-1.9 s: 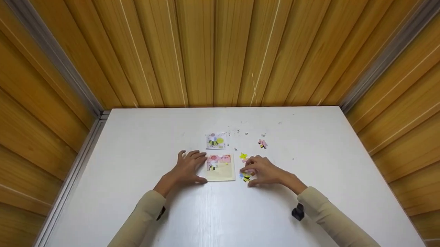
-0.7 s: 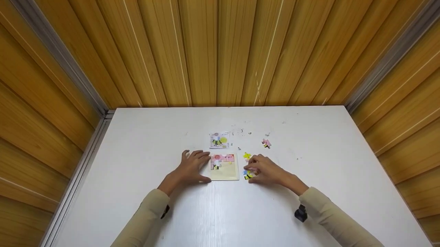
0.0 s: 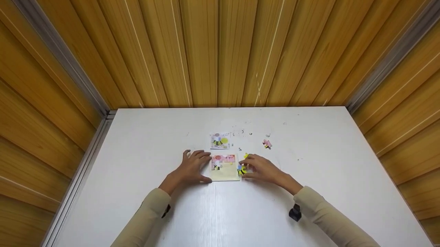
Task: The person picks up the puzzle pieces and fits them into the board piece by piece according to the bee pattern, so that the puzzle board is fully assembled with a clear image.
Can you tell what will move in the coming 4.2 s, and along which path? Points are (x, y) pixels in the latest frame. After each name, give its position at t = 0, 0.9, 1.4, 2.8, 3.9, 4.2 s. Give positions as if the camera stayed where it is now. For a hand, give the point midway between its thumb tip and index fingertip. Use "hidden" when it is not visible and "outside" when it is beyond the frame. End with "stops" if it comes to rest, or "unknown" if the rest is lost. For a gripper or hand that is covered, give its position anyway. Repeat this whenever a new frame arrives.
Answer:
puzzle piece with blue wings and bee stripes: (243, 169) (225, 165) stops
right hand: (244, 173) (228, 169) stops

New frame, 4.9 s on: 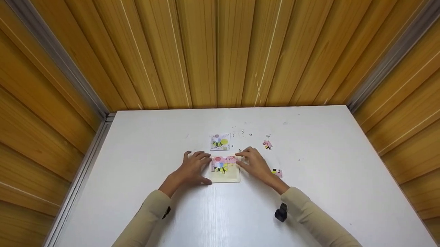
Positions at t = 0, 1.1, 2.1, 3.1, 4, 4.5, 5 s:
pink puzzle piece with yellow bee face: hidden (250, 156) (250, 157) (250, 157) (245, 160) (236, 164) (230, 167)
right hand: (240, 161) (254, 160) (256, 159) (254, 160) (249, 162) (241, 166) (236, 169)

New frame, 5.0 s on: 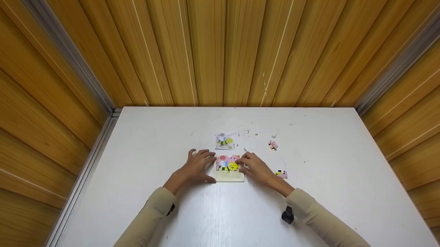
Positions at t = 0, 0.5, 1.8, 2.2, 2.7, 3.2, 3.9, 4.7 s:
right hand: (241, 168) (240, 168) (242, 169) (242, 168) (241, 165) (239, 167) (238, 165) (279, 158)

